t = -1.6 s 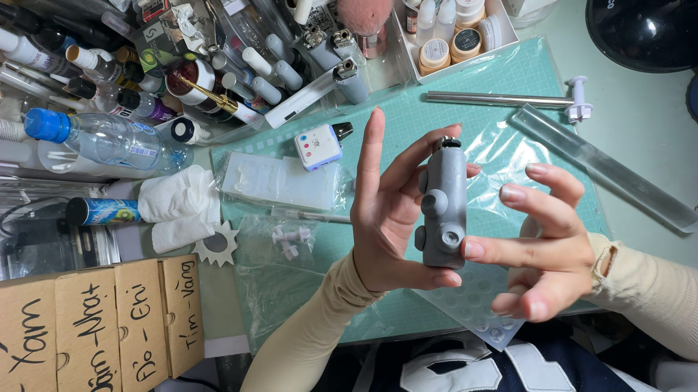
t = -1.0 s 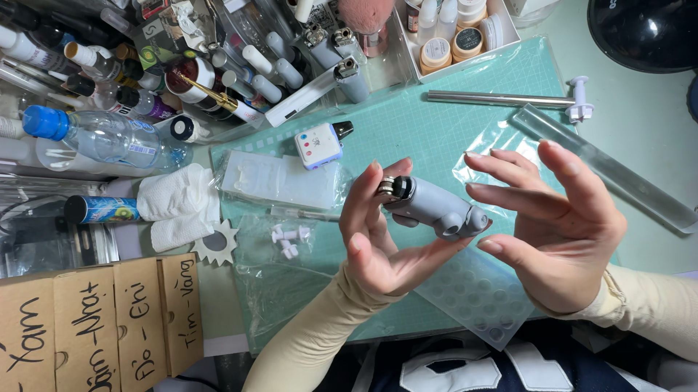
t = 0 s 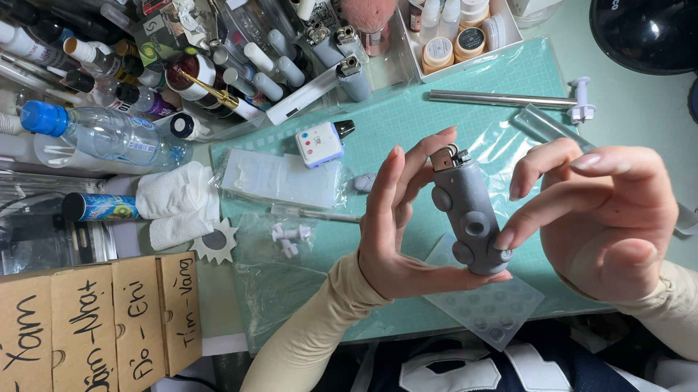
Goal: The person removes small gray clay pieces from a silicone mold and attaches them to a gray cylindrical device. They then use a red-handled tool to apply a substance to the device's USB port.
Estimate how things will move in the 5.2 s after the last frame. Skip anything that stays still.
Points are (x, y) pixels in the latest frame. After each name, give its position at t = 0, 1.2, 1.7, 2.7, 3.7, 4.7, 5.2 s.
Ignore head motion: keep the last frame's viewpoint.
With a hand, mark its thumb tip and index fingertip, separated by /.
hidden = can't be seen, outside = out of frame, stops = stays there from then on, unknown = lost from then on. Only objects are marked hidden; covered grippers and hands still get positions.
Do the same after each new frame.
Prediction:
gray clay-covered lighter: (469, 211) (424, 188) (459, 206) (439, 209) (410, 188) (417, 160) (415, 160)
left hand: (492, 285)/(398, 161) (468, 233)/(342, 176) (485, 269)/(376, 157) (469, 292)/(339, 146) (452, 223)/(323, 208) (436, 189)/(397, 92) (431, 194)/(395, 97)
right hand: (637, 253)/(576, 164) (507, 302)/(517, 253) (672, 228)/(619, 188) (628, 315)/(603, 265) (541, 220)/(560, 172) (469, 158)/(460, 100) (486, 145)/(468, 116)

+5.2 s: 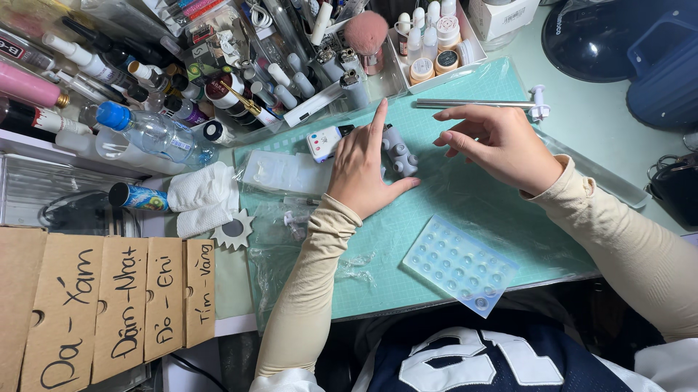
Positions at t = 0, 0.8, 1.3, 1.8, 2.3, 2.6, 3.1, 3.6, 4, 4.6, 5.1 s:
gray clay lump: hidden (363, 186) (368, 179) (475, 311) (487, 349) (404, 227) (433, 248) (455, 257) (397, 228) (363, 194) hidden
small gray clay piece: hidden hidden hidden hidden hidden hidden hidden (479, 222) (561, 164) (489, 132) hidden
left hand: (414, 184)/(379, 100) (356, 220)/(352, 209) (373, 187)/(363, 170) (461, 321)/(458, 296) (463, 374)/(473, 343) (420, 247)/(415, 223) (436, 260)/(430, 234) (456, 270)/(449, 244) (406, 237)/(395, 217) (383, 208)/(357, 183) (386, 175)/(383, 159)
right hand: (450, 136)/(436, 118) (472, 223)/(470, 213) (458, 233)/(451, 220) (481, 314)/(501, 316) (513, 320)/(497, 281) (493, 223)/(481, 206) (450, 246)/(444, 228) (481, 237)/(480, 222) (564, 162)/(548, 157) (488, 123)/(461, 98) (484, 127)/(466, 118)

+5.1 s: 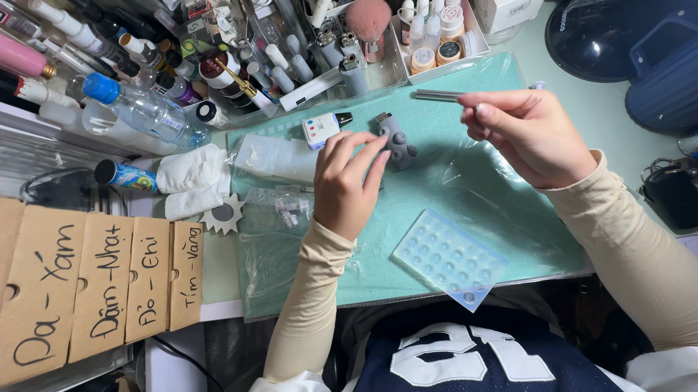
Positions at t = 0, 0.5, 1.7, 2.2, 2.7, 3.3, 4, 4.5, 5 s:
small gray clay piece: hidden hidden (499, 110) (508, 110) (523, 95) (531, 93) (502, 105) (519, 111) (518, 102)
left hand: (386, 157)/(383, 140) (379, 159)/(378, 148) (414, 285)/(447, 194) (415, 289)/(448, 192) (420, 278)/(449, 189) (424, 273)/(435, 190) (427, 267)/(438, 197) (436, 283)/(457, 214) (455, 311)/(489, 228)
right hand: (487, 112)/(469, 103) (487, 113)/(470, 103) (503, 111)/(491, 113) (519, 105)/(500, 121) (527, 92)/(519, 92) (550, 84)/(524, 112) (517, 99)/(501, 91) (538, 93)/(520, 124) (531, 89)/(516, 106)

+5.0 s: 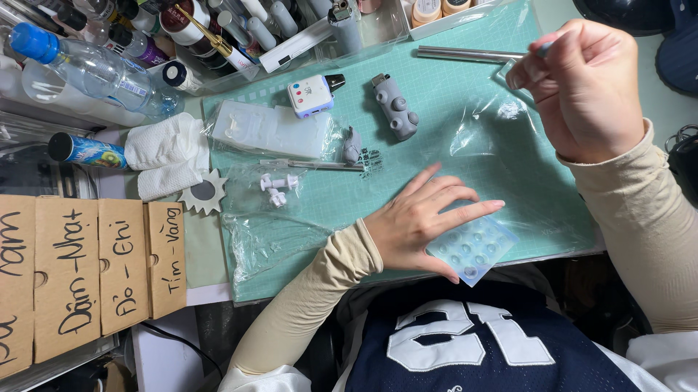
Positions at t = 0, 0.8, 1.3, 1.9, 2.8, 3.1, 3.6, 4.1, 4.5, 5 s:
small gray clay piece: (544, 48) (677, 126) (669, 145) (581, 160) (461, 180) (461, 181) (461, 181) (460, 182) hidden hidden
translucent silicone mold with round cavities: (459, 232) (444, 210) stops
left hand: (455, 288)/(497, 200) (460, 262)/(446, 161) (431, 214)/(414, 165) (449, 236)/(443, 171) (451, 241)/(446, 171) (447, 237)/(450, 171) (451, 241)/(451, 176) (461, 247)/(447, 174) (457, 251)/(444, 177) (453, 248)/(448, 178)
right hand: (563, 30)/(541, 52) (662, 156)/(652, 137) (673, 157)/(649, 161) (499, 187)/(494, 172) (459, 213)/(460, 184) (448, 231)/(458, 183) (457, 238)/(461, 187) (491, 227)/(475, 172) (455, 261)/(459, 177) (445, 247)/(456, 173)

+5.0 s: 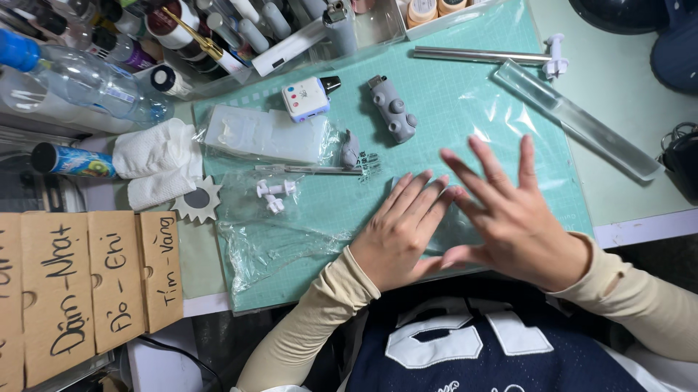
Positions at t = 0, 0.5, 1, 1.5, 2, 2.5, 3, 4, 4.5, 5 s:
left hand: (452, 262)/(446, 193) (477, 291)/(452, 195) (487, 287)/(454, 197) (479, 296)/(464, 198) (475, 278)/(461, 186) (477, 298)/(455, 194) (468, 265)/(460, 192) (483, 272)/(458, 182) (494, 285)/(454, 188) (492, 250)/(451, 179)
right hand: (445, 264)/(453, 188) (520, 221)/(487, 172) (528, 217)/(493, 167) (524, 212)/(504, 156) (527, 205)/(517, 142) (521, 210)/(516, 146) (527, 201)/(543, 126) (530, 191)/(554, 116) (524, 193)/(551, 119) (511, 193)/(532, 122)

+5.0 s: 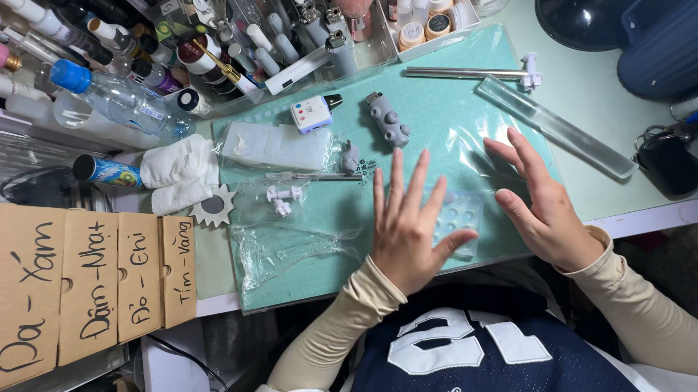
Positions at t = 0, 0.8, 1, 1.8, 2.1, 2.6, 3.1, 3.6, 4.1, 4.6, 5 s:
small gray clay piece: hidden hidden hidden hidden (450, 192) (442, 201) (433, 201) (436, 200) (440, 198) hidden hidden
left hand: (482, 245)/(443, 183) (483, 265)/(447, 190) (483, 272)/(446, 189) (488, 251)/(452, 188) (459, 259)/(439, 164) (457, 235)/(432, 195) (447, 215)/(428, 191) (440, 210)/(431, 189) (443, 205)/(430, 186) (439, 205)/(432, 187) (441, 206)/(434, 190)
right hand: (497, 194)/(512, 129) (492, 198)/(506, 132) (490, 200)/(503, 132) (493, 194)/(489, 157) (458, 216)/(459, 176) (464, 205)/(451, 188) (464, 205)/(454, 161) (466, 203)/(463, 149) (467, 200)/(466, 148) (466, 198)/(472, 141) (466, 196)/(473, 140)

